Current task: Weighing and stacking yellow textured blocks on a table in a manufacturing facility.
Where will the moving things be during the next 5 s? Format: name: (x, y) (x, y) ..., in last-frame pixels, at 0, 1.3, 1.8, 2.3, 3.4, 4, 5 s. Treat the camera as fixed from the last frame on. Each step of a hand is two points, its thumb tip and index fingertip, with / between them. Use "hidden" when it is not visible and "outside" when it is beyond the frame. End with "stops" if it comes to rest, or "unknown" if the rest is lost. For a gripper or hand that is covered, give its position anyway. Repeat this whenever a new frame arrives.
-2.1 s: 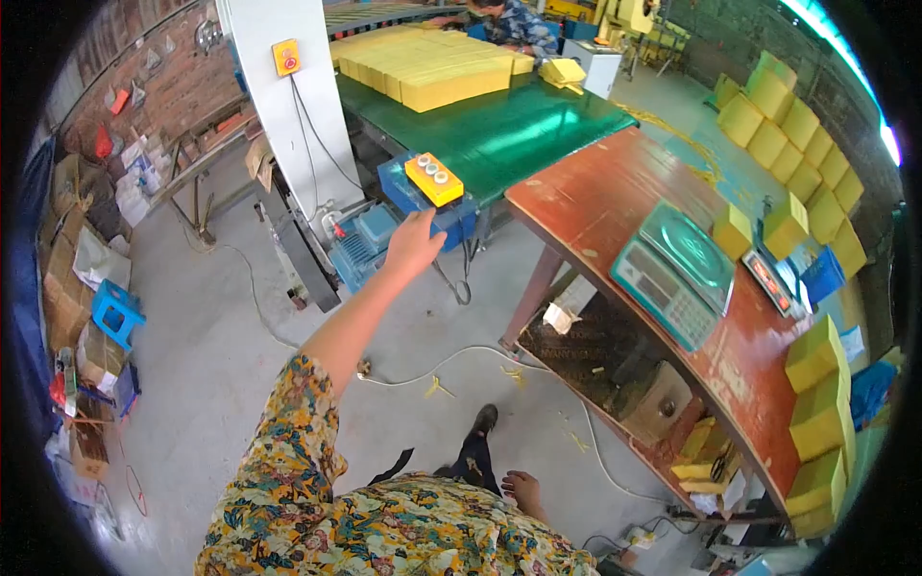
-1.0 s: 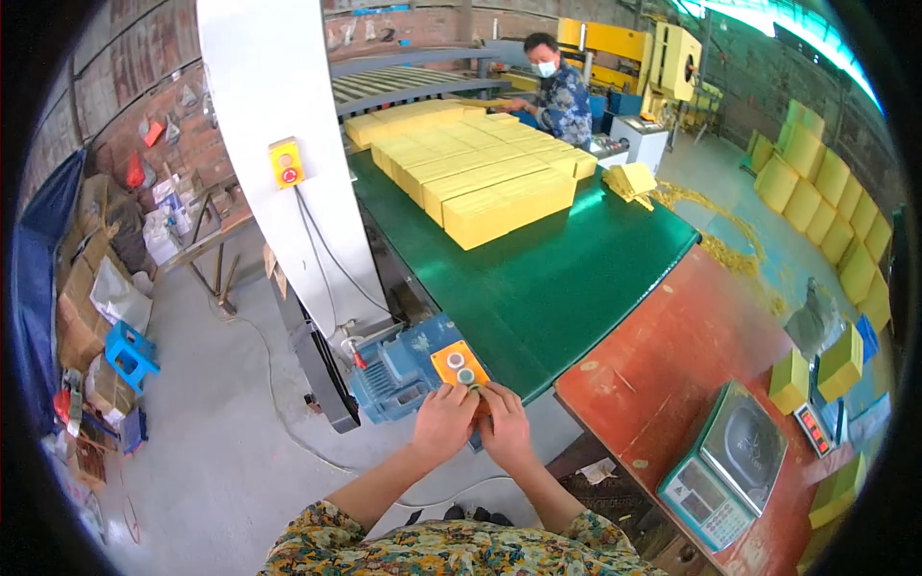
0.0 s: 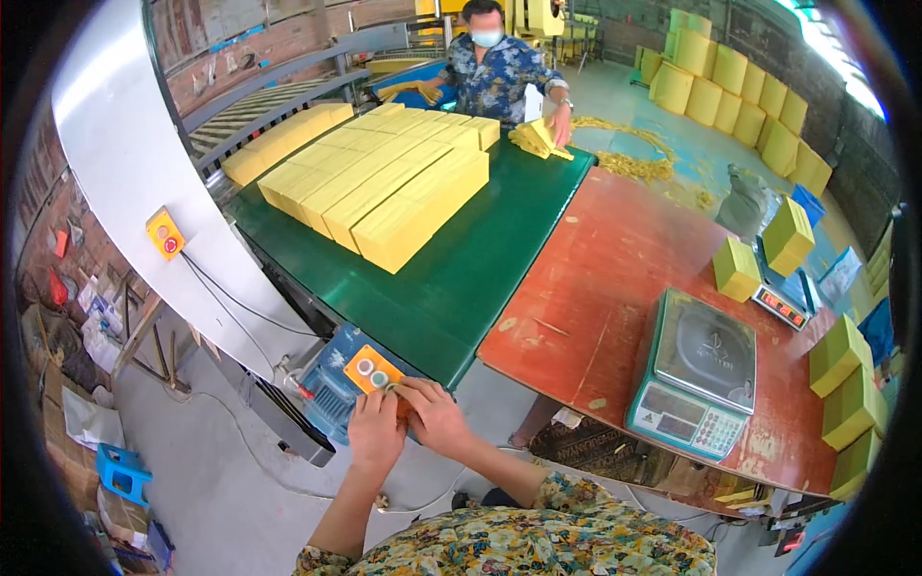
left hand: (400, 419)/(394, 398) (398, 420)/(392, 399) (396, 420)/(392, 400) (397, 421)/(392, 400) (398, 421)/(396, 396) (394, 419)/(391, 397) (567, 444)/(563, 433)
right hand: (412, 413)/(400, 387) (408, 413)/(399, 388) (406, 415)/(398, 388) (405, 416)/(397, 389) (412, 414)/(401, 387) (408, 413)/(398, 386) (586, 504)/(585, 487)

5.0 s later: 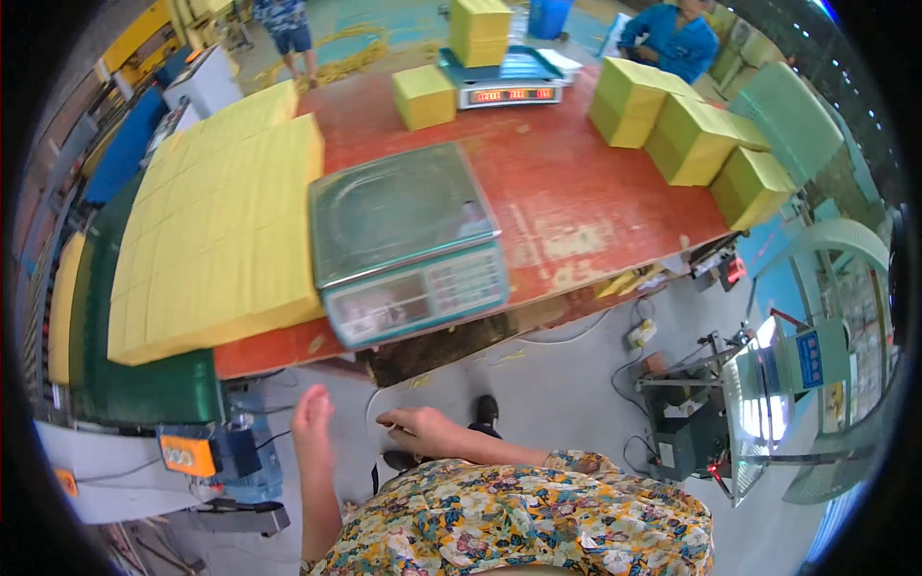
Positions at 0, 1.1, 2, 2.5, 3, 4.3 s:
teal digital scale with steel pan: (408, 242) (409, 252) (450, 245) (471, 226) stops
yellow embossed paper block: (282, 282) (282, 282) (282, 282) (282, 282) (313, 269) (414, 177)
left hand: (322, 399)/(320, 389) (321, 317)/(325, 323) (380, 293)/(385, 290) (318, 310)/(314, 310) (303, 248)/(293, 248) (382, 192)/(399, 181)
right hand: (393, 436)/(382, 420) (517, 251)/(508, 243) (541, 213)/(519, 217) (567, 201)/(554, 193) (350, 356)/(339, 354) (453, 194)/(442, 161)

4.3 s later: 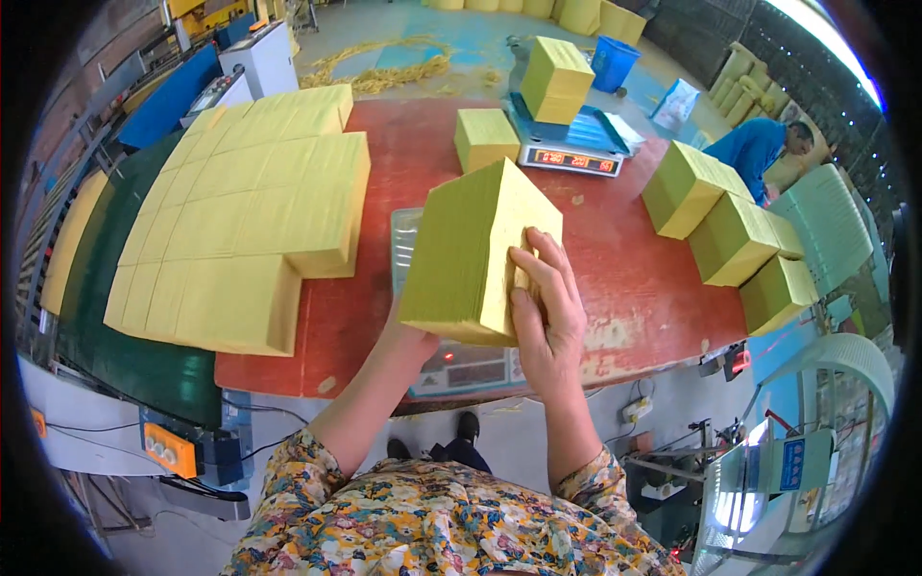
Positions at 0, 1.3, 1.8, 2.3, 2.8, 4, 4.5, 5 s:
yellow embossed paper block: (475, 252) (495, 242) stops
yellow embossed paper block: (323, 230) (313, 231) (338, 250) (352, 274) (331, 362) (349, 405) (510, 192) (511, 197)
left hand: (438, 259)/(455, 244) (331, 296)/(329, 290) (328, 315)/(318, 305) (293, 300)/(307, 299) (297, 412)/(320, 399) (314, 438)/(316, 405) (465, 149)/(483, 156) (466, 158)/(474, 166)
right hand: (519, 295)/(517, 258) (293, 198)/(294, 194) (316, 214)/(318, 205) (337, 227)/(338, 216) (319, 310)/(331, 301) (411, 391)/(410, 363) (568, 193)/(542, 196) (555, 202)/(532, 204)

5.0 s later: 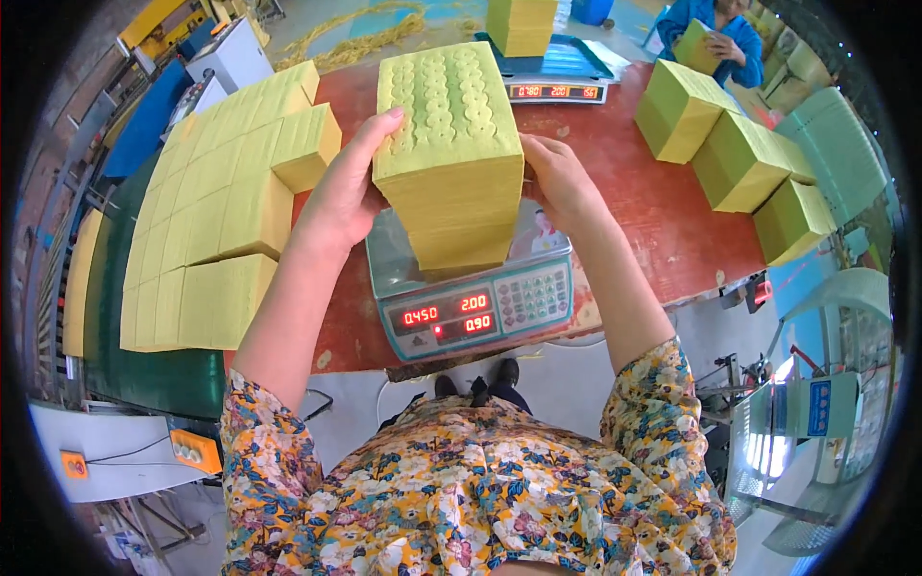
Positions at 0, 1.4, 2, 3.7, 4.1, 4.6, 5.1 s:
left hand: (390, 108)/(413, 113) (395, 159)/(421, 151) (340, 326)/(376, 311) (351, 238)/(366, 231) (280, 191)/(289, 188) (304, 168)/(300, 151) (305, 159)/(304, 154)
right hand: (513, 134)/(491, 141) (519, 142)/(491, 142) (553, 309)/(534, 301) (502, 319)/(480, 319) (466, 320)/(447, 323) (478, 326)/(458, 326) (466, 324)/(446, 324)

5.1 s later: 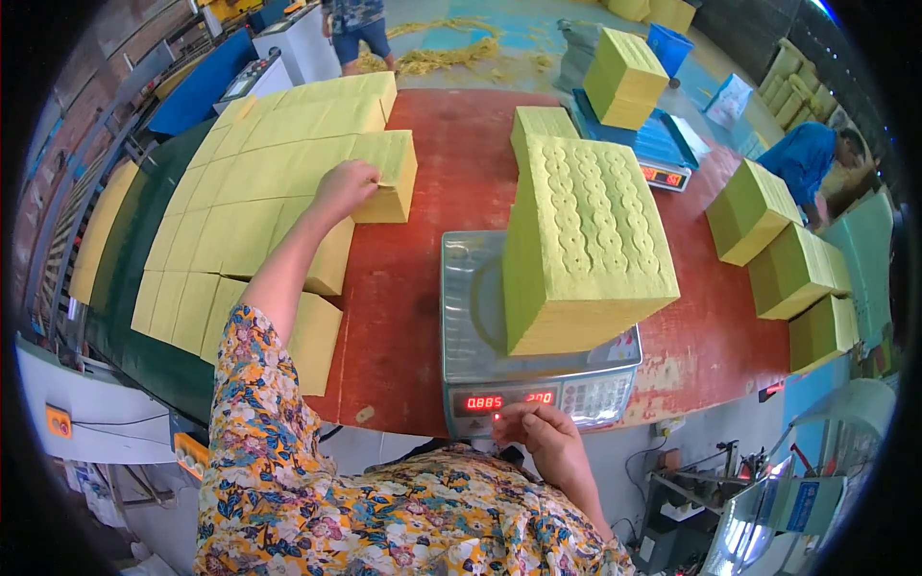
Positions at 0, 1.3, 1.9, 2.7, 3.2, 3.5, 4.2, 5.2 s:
thin bunch of yellow embossed sheets: (380, 158) (468, 447) (499, 393) (581, 183) (589, 197) (589, 199) (588, 204) hidden
left hand: (371, 186)/(371, 179) (401, 445)/(392, 426) (399, 353)/(411, 361) (519, 116)/(508, 138) (533, 122)/(514, 149) (526, 126)/(510, 155) (454, 144)/(451, 173) (427, 204)/(435, 223)
right hand: (527, 415)/(505, 410) (511, 466)/(500, 441) (576, 417)/(558, 406) (654, 225)/(650, 187) (652, 243)/(654, 207) (654, 246)/(653, 214) (685, 289)/(686, 246) (668, 338)/(672, 298)

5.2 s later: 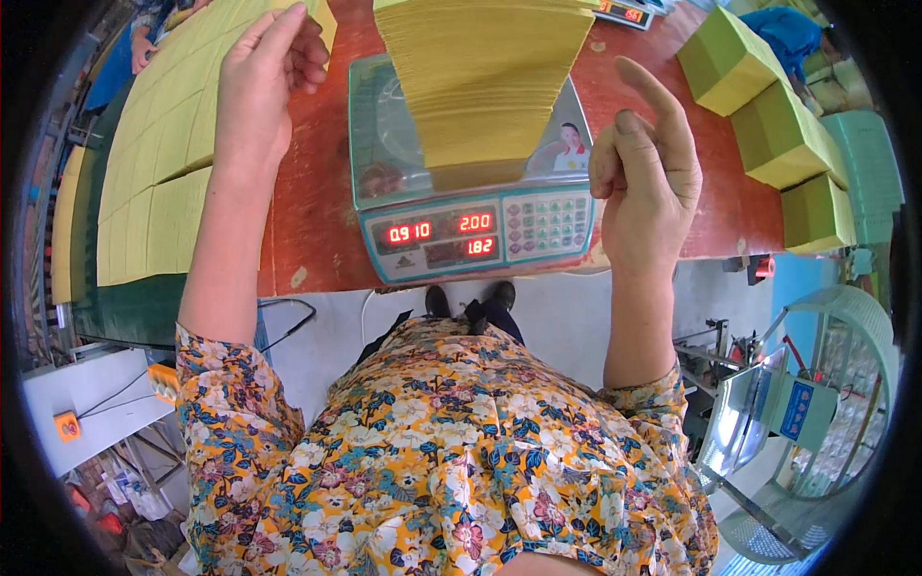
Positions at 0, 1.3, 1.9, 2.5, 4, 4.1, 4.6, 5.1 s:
yellow embossed paper block: (477, 141) (530, 152) (653, 199) hidden (798, 213) (798, 213) hidden hidden
yellow embossed paper block: (483, 55) (476, 73) (640, 118) (760, 213) (807, 206) stops
thin bunch of yellow embossed sheets: hidden (495, 21) (684, 107) (802, 218) (843, 203) (843, 203) hidden hidden
right hand: (621, 120)/(619, 70) (574, 138)/(575, 117) (681, 178)/(655, 164) (773, 235)/(759, 228) (740, 236)/(737, 241) (720, 223)/(715, 227) (374, 295)/(362, 301) (326, 329)/(324, 332)

